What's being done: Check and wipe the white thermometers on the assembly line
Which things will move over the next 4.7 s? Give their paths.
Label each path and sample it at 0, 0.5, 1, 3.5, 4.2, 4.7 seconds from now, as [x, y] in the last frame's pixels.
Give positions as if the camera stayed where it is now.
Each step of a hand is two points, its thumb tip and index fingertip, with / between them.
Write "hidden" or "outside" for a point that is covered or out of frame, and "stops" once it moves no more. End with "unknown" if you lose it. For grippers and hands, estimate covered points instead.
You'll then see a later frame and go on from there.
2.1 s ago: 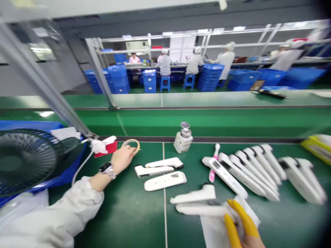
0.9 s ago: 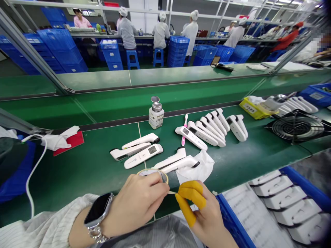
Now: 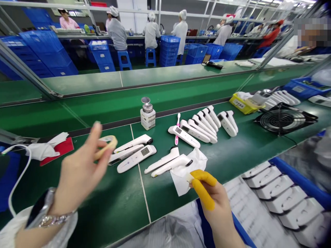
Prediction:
roll of masking tape: [105, 147] [79, 152] stops
small piece of masking tape: [189, 179] hidden hidden hidden [147, 193] [156, 188]
white infrared thermometer: [172, 165] [168, 167] [165, 171] [102, 171] [97, 189] [93, 196]
left hand: [110, 150]/[101, 131] [142, 180]/[146, 178] [154, 183]/[155, 166] [143, 175]/[137, 161] [143, 188]/[139, 173] [146, 188]/[143, 175]
right hand: [195, 184]/[193, 184] [179, 168]/[178, 153] [183, 172]/[174, 163] unknown

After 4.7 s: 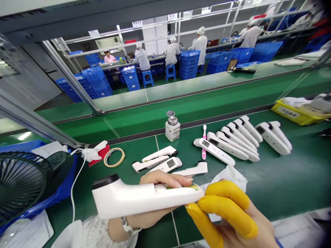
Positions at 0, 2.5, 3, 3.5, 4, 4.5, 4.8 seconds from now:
white infrared thermometer: [165, 167] [165, 167] [165, 167] [165, 167] [182, 175] [201, 165] [199, 166]
white infrared thermometer: [190, 170] [190, 170] [190, 170] [190, 170] [199, 177] [224, 167] [215, 168]

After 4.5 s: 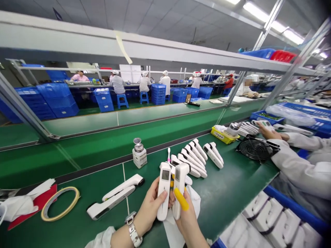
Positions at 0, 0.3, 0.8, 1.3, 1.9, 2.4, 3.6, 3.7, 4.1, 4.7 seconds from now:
white infrared thermometer: [163, 192] [162, 193] [161, 194] [161, 193] [161, 193] [161, 194] [165, 197] [164, 197] [159, 195] [158, 197]
white infrared thermometer: [179, 190] [174, 192] [172, 192] [171, 191] [170, 192] [167, 191] [171, 196] [170, 198] [169, 200] [167, 201]
left hand: [167, 189]/[164, 176] [163, 191]/[162, 178] [162, 188]/[162, 177] [154, 183]/[160, 175] [156, 184]/[159, 175] [164, 192]/[159, 177] [167, 200]/[163, 180] [166, 196]/[165, 182] [159, 187]/[163, 181] [160, 196]/[160, 180]
right hand: [178, 188]/[175, 188] [177, 185]/[168, 184] [176, 187]/[169, 183] [176, 187]/[173, 183] [176, 188]/[174, 178] [171, 190]/[171, 181] [177, 189]/[170, 184] [176, 188]/[171, 182] [176, 187]/[172, 180] [175, 189]/[170, 182]

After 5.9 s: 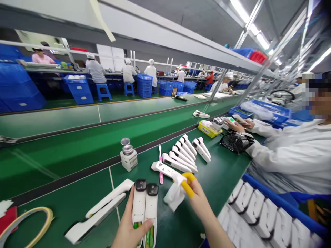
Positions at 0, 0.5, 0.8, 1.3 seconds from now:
white infrared thermometer: [139, 210] [136, 201] stops
white infrared thermometer: [151, 214] [146, 205] [146, 208] [145, 210]
white cleaning wipe: [175, 193] [126, 153] [132, 155] [143, 186]
left hand: [150, 207]/[132, 187] [144, 206]/[131, 182] [144, 208]/[131, 182] [144, 205]/[132, 182]
right hand: [181, 179]/[176, 175] [125, 155]/[125, 149] [136, 153]/[132, 148] [148, 190]/[139, 179]

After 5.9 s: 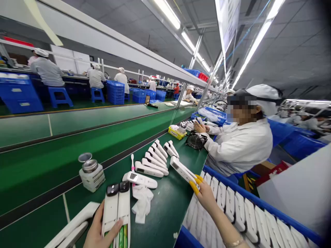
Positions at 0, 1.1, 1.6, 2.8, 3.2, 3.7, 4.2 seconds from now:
white infrared thermometer: hidden [131, 220] [135, 212] [130, 229] [132, 242] [120, 247] [121, 243]
white infrared thermometer: hidden [148, 216] [148, 220] [161, 231] [158, 234] [156, 236] [154, 230]
white infrared thermometer: [182, 171] [174, 180] stops
right hand: [191, 180]/[189, 176] [152, 205]/[149, 195] [148, 214]/[146, 201] [167, 214]/[155, 205] [168, 213]/[153, 209] [167, 215]/[152, 214] [165, 216]/[153, 214]

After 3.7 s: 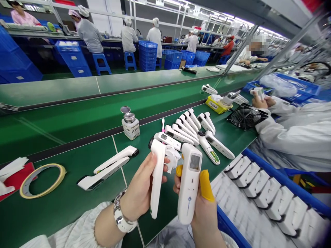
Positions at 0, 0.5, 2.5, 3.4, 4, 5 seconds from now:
white infrared thermometer: [209, 149] [209, 149] [208, 147] [167, 174] [163, 177] [159, 177]
white infrared thermometer: [219, 145] [219, 145] [226, 144] [190, 184] [181, 176] [173, 174]
left hand: [157, 152]/[166, 154] [160, 155]/[158, 147] [164, 186]/[177, 176] [168, 155]/[181, 150] [161, 162]/[180, 154] [154, 149]/[178, 147]
right hand: [203, 172]/[185, 167] [202, 172]/[187, 167] [212, 155]/[216, 149] [195, 188]/[182, 181] [180, 185]/[179, 170] [184, 210]/[176, 190]

